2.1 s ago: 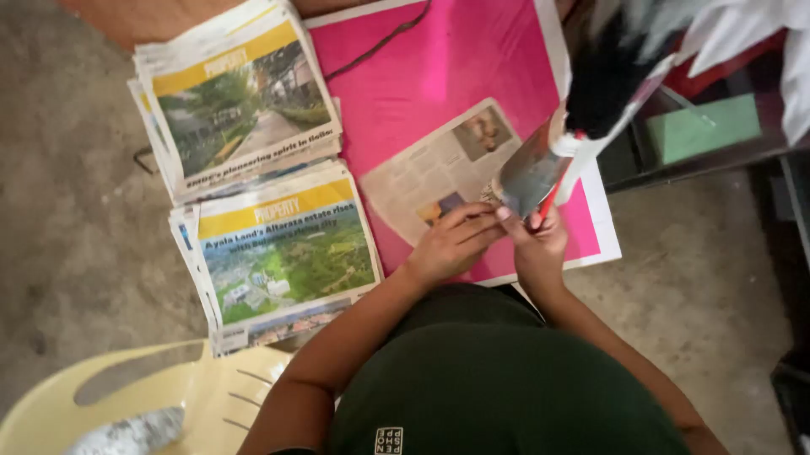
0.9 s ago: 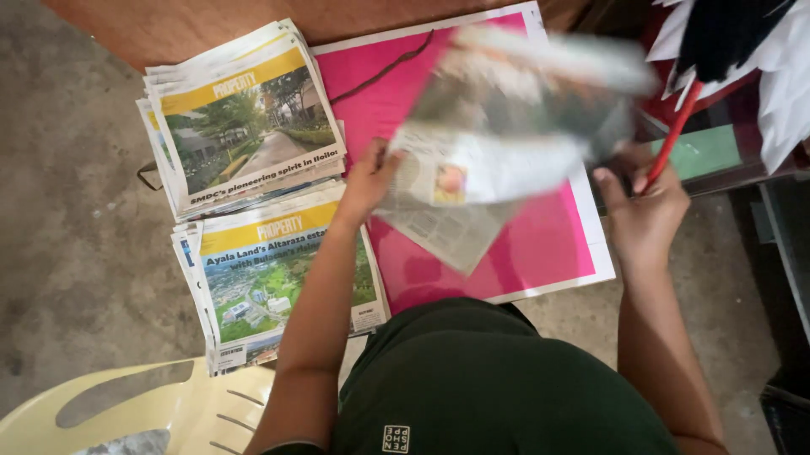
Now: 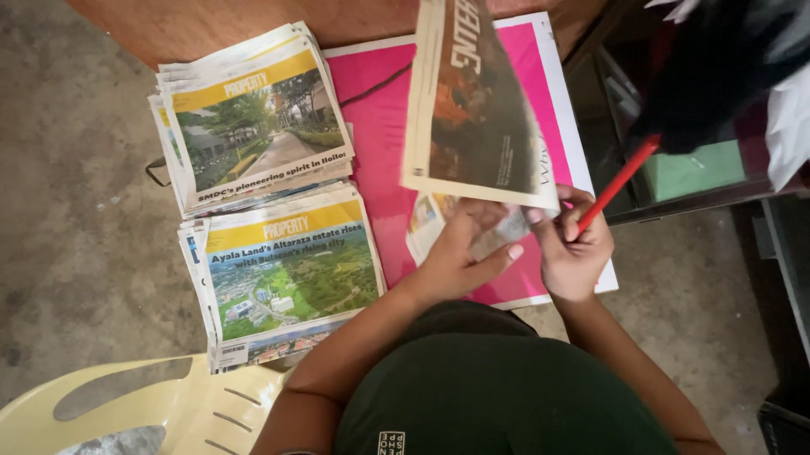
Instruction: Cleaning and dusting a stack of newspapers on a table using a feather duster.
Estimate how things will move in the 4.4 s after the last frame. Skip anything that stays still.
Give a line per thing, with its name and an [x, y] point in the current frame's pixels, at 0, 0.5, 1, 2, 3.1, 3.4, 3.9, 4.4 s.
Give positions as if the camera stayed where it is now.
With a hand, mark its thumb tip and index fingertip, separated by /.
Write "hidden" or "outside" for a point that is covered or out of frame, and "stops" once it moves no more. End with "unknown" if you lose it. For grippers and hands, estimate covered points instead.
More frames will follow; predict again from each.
multicolored feather duster with red handle: [702, 78] [739, 72] [650, 38] [632, 3] [469, 150] [427, 181] [461, 126] [615, 131]
Lifestyle newspaper with 'i miss you' picture: [481, 139] [459, 171] [488, 184] [368, 137] [482, 163] [471, 168] [477, 179] [451, 196]
left hand: [513, 253]/[505, 217] [532, 253]/[534, 208] [505, 223]/[505, 199] [282, 172]/[267, 170] [357, 165]/[350, 153] [361, 213]/[335, 186] [358, 238]/[340, 212] [311, 239]/[308, 235]
right hand: [536, 213]/[566, 232] [535, 222]/[580, 233] [525, 208]/[571, 210] [601, 140]/[617, 149] [515, 269]/[512, 264] [518, 265]/[506, 238] [508, 246]/[509, 232] [611, 233]/[622, 213]

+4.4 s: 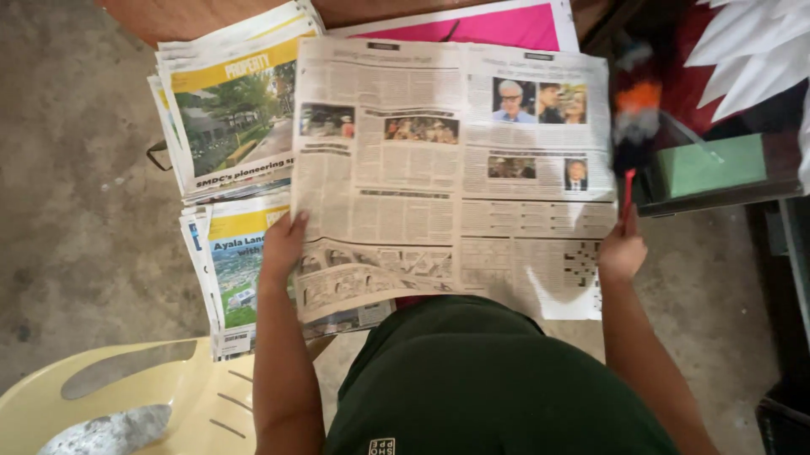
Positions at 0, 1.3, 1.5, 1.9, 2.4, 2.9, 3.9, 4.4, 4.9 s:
multicolored feather duster with red handle: [635, 114] [558, 91] [599, 103] [599, 116] [658, 85] [565, 168] [494, 184] [634, 127] [476, 181]
Lifestyle newspaper with 'i miss you' picture: [456, 177] [407, 161] [403, 163] [473, 149] [500, 150] [491, 171] [474, 173] [499, 138] [466, 137]
left hand: [307, 216]/[305, 211] [275, 204]/[264, 195] [301, 183]/[308, 172] [474, 167]/[482, 153] [443, 209]/[428, 177] [427, 187]/[429, 174] [418, 198]/[411, 166] [425, 131]/[427, 110] [415, 228]/[421, 220]
right hand: [619, 222]/[634, 202] [570, 215]/[571, 195] [600, 222]/[609, 205] [589, 236]/[591, 218] [617, 242]/[632, 220] [572, 246]/[570, 228] [573, 281]/[567, 263] [621, 273]/[629, 254] [564, 280]/[564, 267]

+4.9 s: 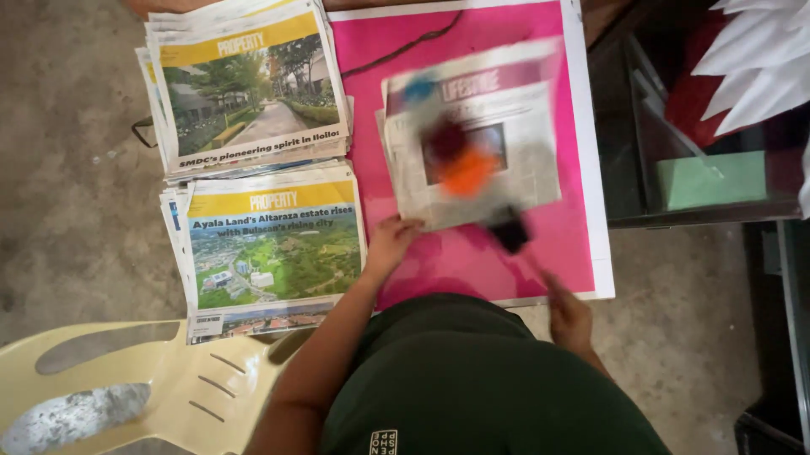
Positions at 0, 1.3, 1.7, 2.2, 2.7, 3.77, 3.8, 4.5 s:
multicolored feather duster with red handle: [478, 185] [348, 221] [453, 210] [538, 214] [548, 211] [487, 184] [464, 186] [557, 167]
Lifestyle newspaper with 'i miss you' picture: [471, 139] [299, 252] [316, 248] [240, 278] stops
Property newspaper with SMDC headline: [249, 91] [249, 91] [249, 91] [249, 91] [249, 91] [454, 221] [455, 219] [464, 228]
left hand: [415, 228]/[421, 220] [262, 293]/[263, 271] [282, 299]/[277, 261] [349, 149]/[341, 122] [335, 150]/[334, 147] [438, 258]/[450, 242] [436, 255]/[448, 239] [398, 235]/[381, 193]
right hand: [560, 289]/[561, 276] [463, 282]/[462, 269] [518, 302]/[521, 293] [530, 342]/[534, 330] [534, 339]/[538, 327] [537, 303]/[539, 288] [532, 302]/[534, 288] [573, 288]/[574, 288]

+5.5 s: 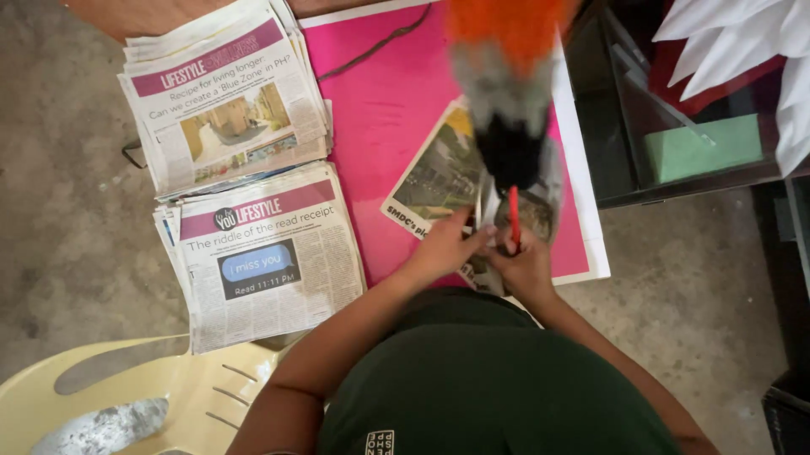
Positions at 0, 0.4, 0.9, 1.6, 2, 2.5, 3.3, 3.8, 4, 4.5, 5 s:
multicolored feather duster with red handle: [506, 73] [664, 82] [647, 21] [410, 166] [533, 98] [398, 124] [593, 122] [448, 148] hidden hidden hidden
Property newspaper with SMDC headline: [468, 190] [515, 149] [428, 140] [448, 132] [439, 148] [441, 155] [409, 154] [421, 142] [435, 132] [450, 126] [439, 130]
left hand: [495, 235]/[476, 206] [439, 201]/[439, 201] [210, 119]/[215, 131] [302, 175]/[249, 164] [316, 210]/[290, 198] [310, 205]/[296, 194] [265, 197]/[261, 215] [358, 166]/[344, 96] [463, 163]/[479, 127] [377, 173]/[347, 162] [385, 156]/[391, 157]
right hand: [487, 247]/[507, 251] [514, 222]/[541, 236] [669, 153]/[671, 155] [509, 251]/[495, 229] [568, 221]/[565, 201] [493, 211]/[482, 186] [601, 256]/[603, 233] [515, 259]/[511, 234] [497, 260]/[495, 242] [503, 267]/[504, 276] [503, 261]/[500, 269]

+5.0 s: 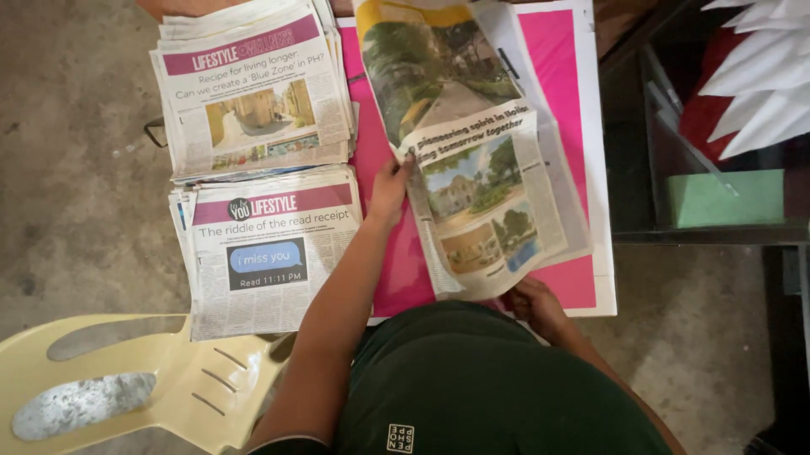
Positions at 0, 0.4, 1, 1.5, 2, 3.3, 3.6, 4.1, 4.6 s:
multicolored feather duster with red handle: hidden [642, 114] [702, 60] [427, 202] [498, 147] [554, 150] [593, 140] [334, 231] [306, 258]
Property newspaper with SMDC headline: [468, 142] [451, 154] [476, 109] [465, 159] [462, 168] [480, 183] [464, 198] [327, 248] [304, 256]
left hand: [410, 160]/[416, 162] [388, 157]/[360, 128] [423, 168]/[421, 171] [421, 236]/[419, 238] [418, 223]/[401, 204] [410, 229]/[405, 231] [417, 242]/[401, 242] [275, 301]/[275, 292] [248, 308]/[245, 302]
right hand: [514, 280]/[510, 287] [585, 252]/[586, 235] [617, 243]/[616, 222] [525, 280]/[523, 266] [562, 260]/[561, 251] [577, 268]/[577, 272] [570, 271]/[561, 285] [447, 295]/[453, 294] [424, 300]/[430, 294]

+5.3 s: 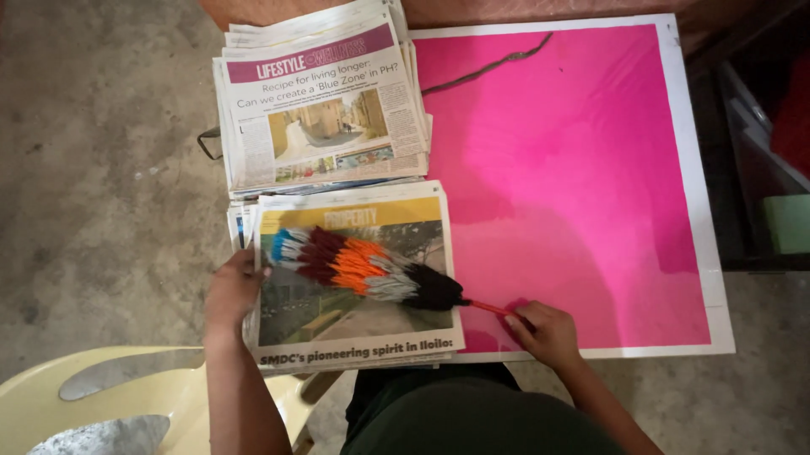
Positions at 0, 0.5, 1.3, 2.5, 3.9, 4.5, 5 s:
multicolored feather duster with red handle: [377, 274] [475, 186] [585, 218] [697, 199] [588, 163] [573, 124] [654, 144]
Property newspaper with SMDC headline: [357, 278] [399, 245] stops
Lifestyle newspaper with Blue Zone headline: [321, 111] [321, 111] [382, 86] [546, 199] [580, 242] [545, 252] [517, 187]
left hand: [269, 271]/[255, 249] [313, 184]/[309, 170] [389, 137]/[391, 133] [480, 216]/[471, 204] [548, 323]/[561, 288] [454, 222]/[461, 214] [399, 248]/[396, 239]
right hand: [508, 317]/[516, 315] [533, 302]/[527, 312] [581, 336]/[569, 347] [674, 331]/[685, 318] [575, 304]/[599, 311] [595, 265]/[603, 274] [613, 276]/[620, 283]

